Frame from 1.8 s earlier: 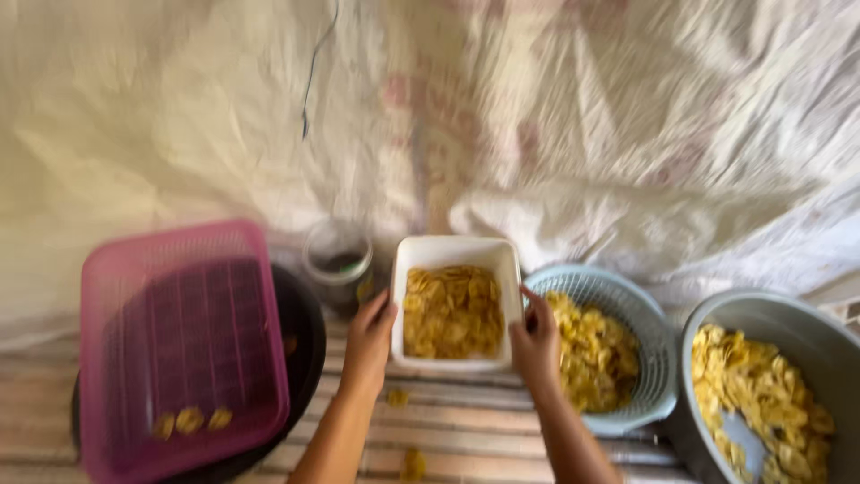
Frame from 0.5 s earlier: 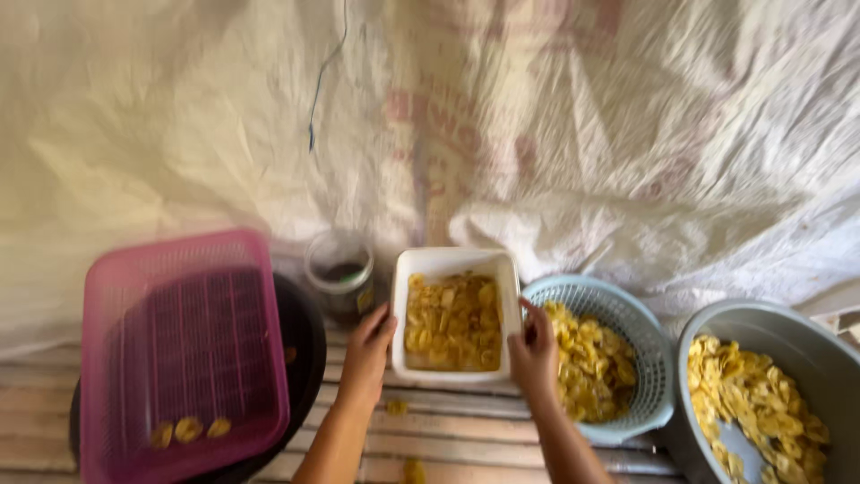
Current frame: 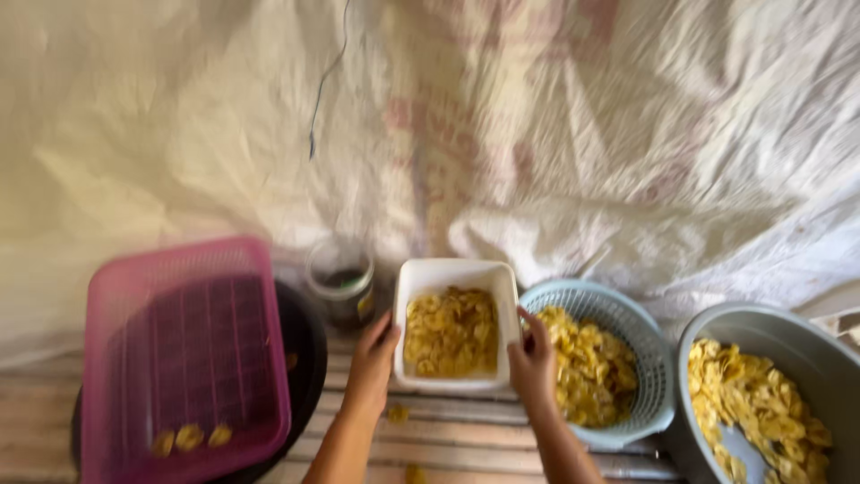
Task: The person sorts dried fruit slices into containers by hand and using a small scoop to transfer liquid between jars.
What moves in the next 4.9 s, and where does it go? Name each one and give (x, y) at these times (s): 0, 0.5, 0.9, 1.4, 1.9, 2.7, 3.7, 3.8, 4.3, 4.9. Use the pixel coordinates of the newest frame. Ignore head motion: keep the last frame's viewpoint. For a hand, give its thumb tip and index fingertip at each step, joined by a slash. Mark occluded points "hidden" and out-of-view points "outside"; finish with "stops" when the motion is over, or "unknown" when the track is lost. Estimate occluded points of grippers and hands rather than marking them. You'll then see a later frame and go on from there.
right hand: (515, 334)/(521, 300) (515, 337)/(520, 306) (516, 353)/(524, 319) (516, 345)/(526, 308) (516, 339)/(523, 302) (516, 346)/(523, 311) (517, 334)/(524, 297) (515, 351)/(523, 316) (518, 350)/(526, 312) (513, 351)/(517, 315)

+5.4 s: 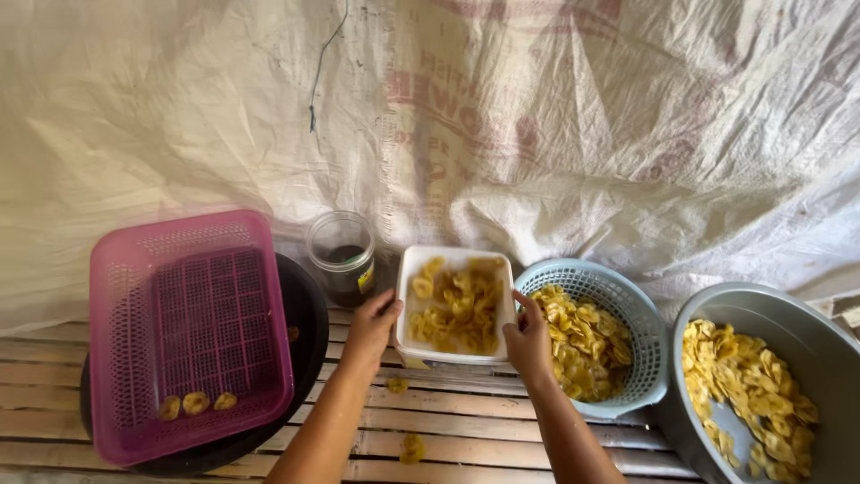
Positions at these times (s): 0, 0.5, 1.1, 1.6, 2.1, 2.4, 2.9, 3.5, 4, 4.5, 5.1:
white square plastic tub: (454, 305) (456, 297) (454, 302) (451, 306) (451, 309) (451, 301) (452, 307) (451, 296) (451, 301) (449, 296) (452, 288)
right hand: (510, 334)/(517, 297) (513, 335)/(521, 299) (514, 316)/(520, 282) (508, 317)/(514, 285) (507, 327)/(512, 292) (511, 314)/(518, 281) (508, 321)/(513, 288) (510, 313)/(517, 273) (511, 318)/(519, 279) (509, 314)/(519, 276) (511, 321)/(520, 284)

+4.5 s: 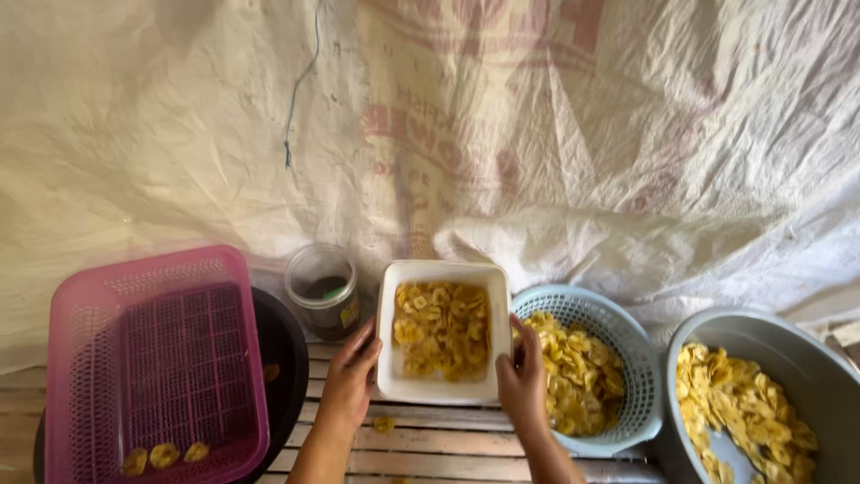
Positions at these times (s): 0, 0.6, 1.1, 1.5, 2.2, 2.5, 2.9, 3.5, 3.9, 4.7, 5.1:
white square plastic tub: (442, 331) (445, 322) (446, 313) (449, 319) (446, 329) stops
left hand: (379, 343)/(377, 321) (381, 327)/(384, 311) (382, 319)/(384, 299) (385, 318)/(385, 299) (389, 320)/(393, 307) (382, 321)/(383, 304) (386, 324)/(388, 309) (386, 323)/(387, 307) (383, 323)/(388, 306) (387, 338)/(382, 325) (380, 339)/(377, 320)

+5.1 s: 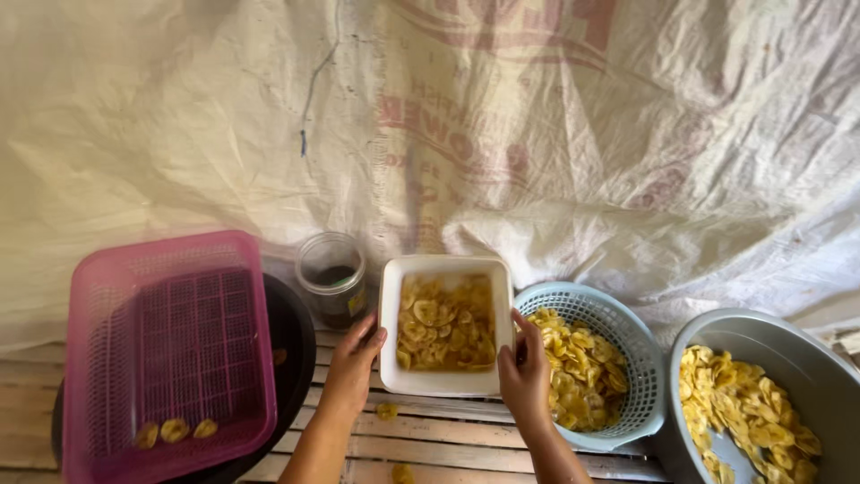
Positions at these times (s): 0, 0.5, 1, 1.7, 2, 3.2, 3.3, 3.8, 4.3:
white square plastic tub: (445, 324) (441, 323) (443, 320) (440, 333) (445, 322) (446, 323) (445, 336) stops
right hand: (506, 340)/(510, 305) (503, 339)/(508, 302) (504, 338)/(510, 302) (500, 358)/(507, 320) (504, 345)/(510, 308) (505, 364)/(514, 326) (503, 354)/(508, 318) (501, 352)/(504, 318) (501, 365)/(507, 328)

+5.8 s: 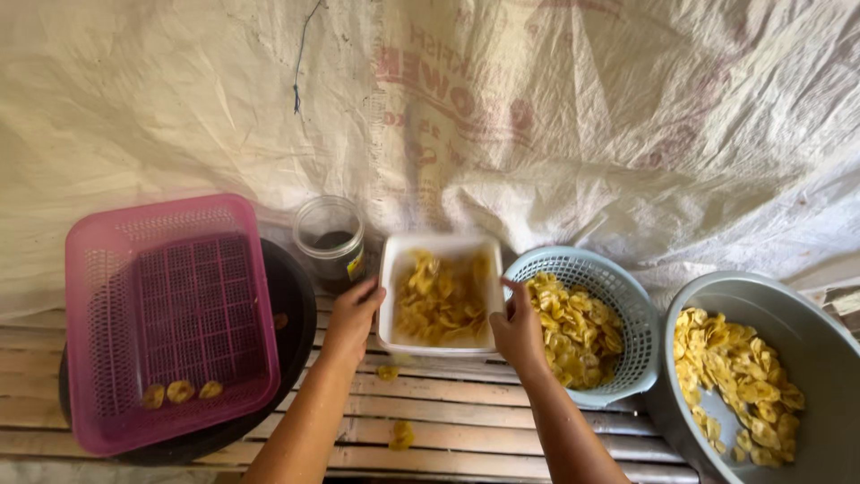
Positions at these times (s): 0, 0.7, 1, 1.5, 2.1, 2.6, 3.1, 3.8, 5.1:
white square plastic tub: (441, 294) (442, 292) (443, 292) (511, 268) (666, 244) (670, 247) (674, 265) (675, 266) (434, 296)
left hand: (384, 290)/(387, 280) (378, 299)/(374, 278) (381, 296)/(377, 283) (445, 282)/(438, 242) (503, 323)/(504, 302) (502, 322)/(502, 301) (501, 324)/(496, 297) (500, 324)/(494, 300) (376, 293)/(368, 273)
right hand: (501, 320)/(509, 283) (501, 316)/(509, 279) (501, 326)/(509, 290) (567, 285)/(577, 251) (686, 290)/(672, 263) (686, 310)/(668, 298) (691, 322)/(678, 313) (703, 320)/(689, 312) (763, 335)/(799, 348)

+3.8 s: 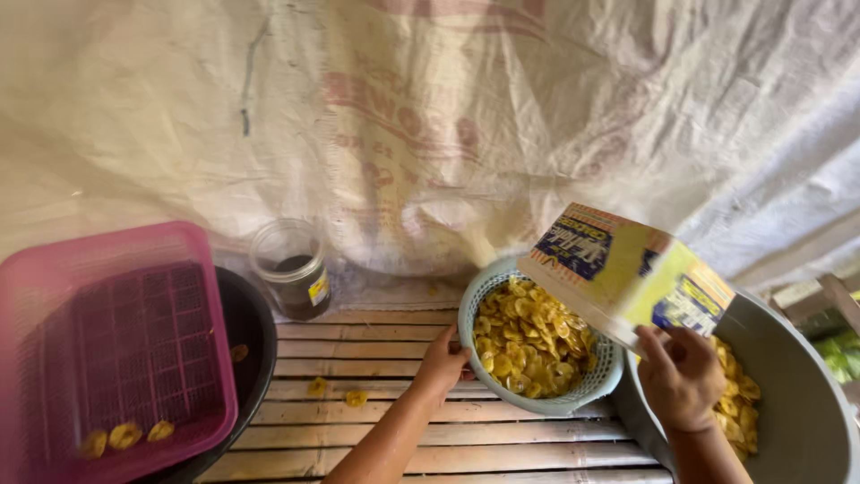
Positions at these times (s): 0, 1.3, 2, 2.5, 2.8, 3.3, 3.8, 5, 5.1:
white square plastic tub: (625, 276) (398, 318) stops
handful of yellow banana chips: hidden hidden (653, 325) (649, 319) (660, 324) (693, 339) (588, 262) (388, 336) (388, 336)
left hand: (471, 342)/(464, 319) (342, 318)/(334, 299) (341, 325)/(332, 305) (344, 324)/(336, 302) (343, 323)/(335, 302) (347, 319)/(339, 297) stops
right hand: (656, 325)/(641, 318) (717, 337)/(752, 348) (619, 338)/(664, 317) (621, 337)/(642, 328) (644, 334)/(649, 329) (674, 338)/(676, 333) (581, 270)/(574, 248) (618, 357)/(637, 341) (619, 358)/(638, 342)

